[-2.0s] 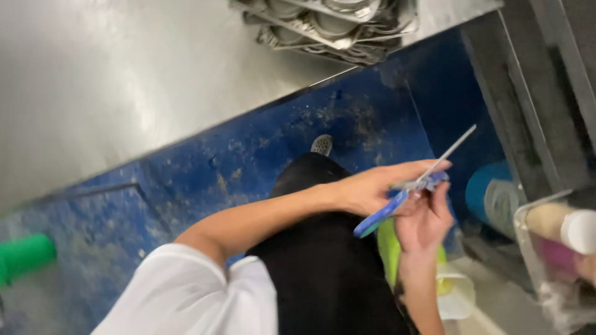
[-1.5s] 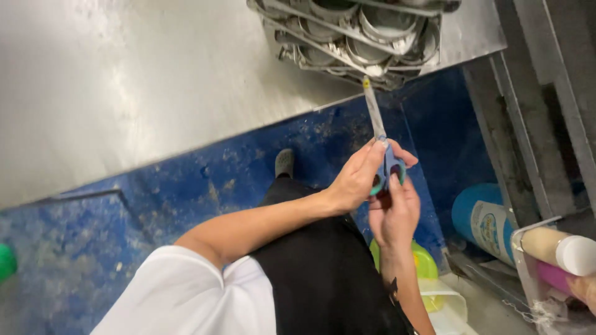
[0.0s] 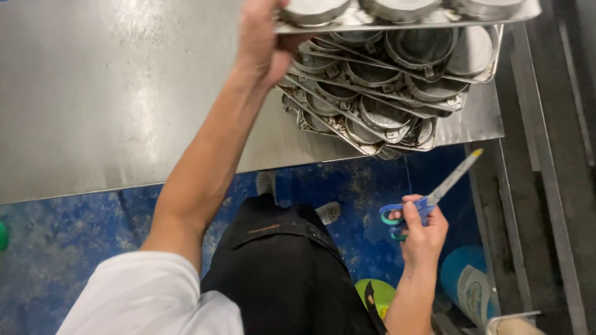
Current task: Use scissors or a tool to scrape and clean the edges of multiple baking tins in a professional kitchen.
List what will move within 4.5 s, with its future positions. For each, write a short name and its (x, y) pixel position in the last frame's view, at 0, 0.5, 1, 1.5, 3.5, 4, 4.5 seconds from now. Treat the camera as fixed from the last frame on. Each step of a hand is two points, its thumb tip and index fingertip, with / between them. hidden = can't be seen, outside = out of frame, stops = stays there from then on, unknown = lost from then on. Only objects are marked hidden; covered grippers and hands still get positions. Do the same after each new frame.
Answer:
blue and teal scissors: (428, 202) (437, 227) (311, 195) (257, 190) (321, 193) (287, 194) (267, 202)
metal tray of round baking tins: (405, 9) (172, 20) (198, 88) (171, 105) (138, 97) (194, 95) (239, 93)
left hand: outside (71, 57)/(77, 35) (152, 148)/(161, 124) (163, 136)/(155, 146) (218, 249)/(250, 225) unknown
right hand: (407, 203)/(407, 198) (423, 222)/(419, 222) (290, 202)/(301, 189) (250, 205)/(258, 188) (312, 204)/(317, 193) (284, 210)/(295, 194) (274, 210)/(278, 203)

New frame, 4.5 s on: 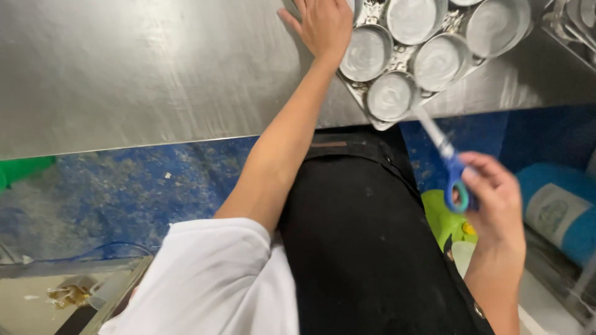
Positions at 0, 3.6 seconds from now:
blue and teal scissors: (450, 158) (470, 179)
metal tray of round baking tins: (419, 23) (410, 93)
left hand: outside (448, 128)/(450, 117)
right hand: (466, 169)/(463, 158) (467, 181)/(454, 184)

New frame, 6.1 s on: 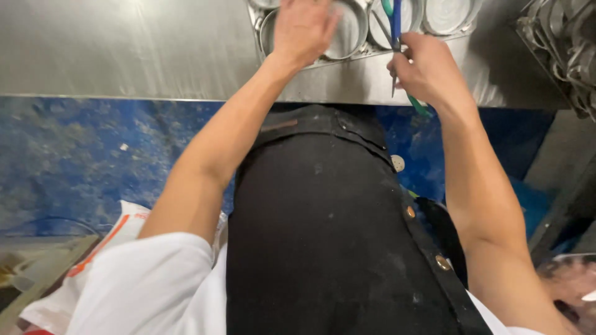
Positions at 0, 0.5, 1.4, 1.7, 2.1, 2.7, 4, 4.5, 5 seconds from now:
blue and teal scissors: (396, 47) (396, 36) (384, 63) (393, 79) (447, 91) (432, 99) (401, 96) (363, 29) (366, 53)
metal tray of round baking tins: (365, 17) (365, 16) (356, 24) (333, 8) (333, 8) outside hidden hidden (374, 8)
left hand: (332, 11)/outside (348, 26)/outside (331, 22)/(325, 12) (350, 57)/(354, 28) (377, 86)/(375, 80) (336, 31)/(339, 12) unknown
right hand: (399, 55)/(398, 55) (403, 49)/(406, 55) (392, 77)/(390, 73) (393, 88)/(388, 95) (443, 99)/(431, 107) (428, 107)/(418, 113) (400, 108)/(394, 109) (368, 44)/(368, 46) (371, 66)/(373, 71)

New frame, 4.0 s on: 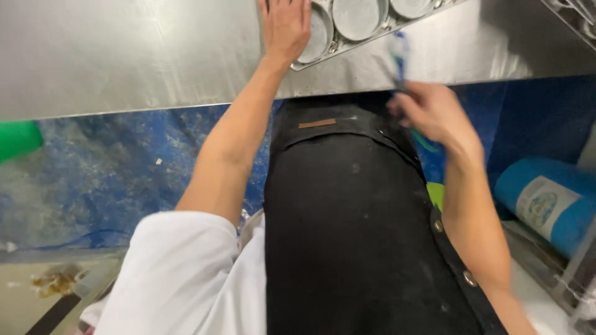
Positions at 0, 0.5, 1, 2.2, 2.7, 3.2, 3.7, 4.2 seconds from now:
blue and teal scissors: (400, 86) (354, 26) (360, 49) (370, 47) (363, 56) (365, 64) (394, 89) (441, 128)
metal tray of round baking tins: hidden hidden (359, 7) hidden hidden (364, 17) outside outside
right hand: (401, 98)/(395, 100) (361, 39)/(361, 42) (367, 61)/(369, 65) (378, 63)/(379, 63) (374, 70)/(372, 74) (378, 72)/(370, 67) (397, 105)/(390, 102) (436, 141)/(426, 146)

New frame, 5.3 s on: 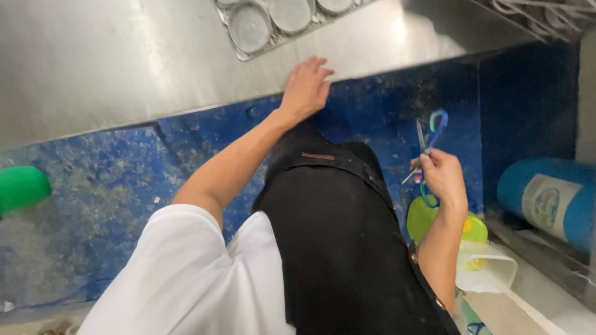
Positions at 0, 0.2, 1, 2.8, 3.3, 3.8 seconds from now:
blue and teal scissors: (426, 152) (393, 120) (350, 58) hidden (344, 52) (377, 59)
metal tray of round baking tins: (287, 13) (287, 13) outside hidden hidden (190, 23)
left hand: (328, 86)/(332, 73) (315, 69)/(318, 53) (301, 81)/(295, 79) unknown
right hand: (421, 157)/(415, 162) (391, 127)/(386, 133) (352, 68)/(350, 73) (350, 59)/(343, 51) (368, 56)/(363, 50) (378, 70)/(380, 63)

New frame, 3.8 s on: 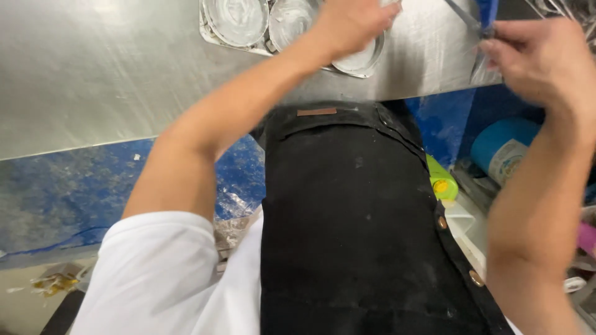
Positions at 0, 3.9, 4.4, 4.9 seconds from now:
metal tray of round baking tins: (293, 20) outside (273, 5) (285, 34)
left hand: (389, 19)/(391, 12) (272, 1)/outside (271, 2)/outside (304, 34)/(289, 2)

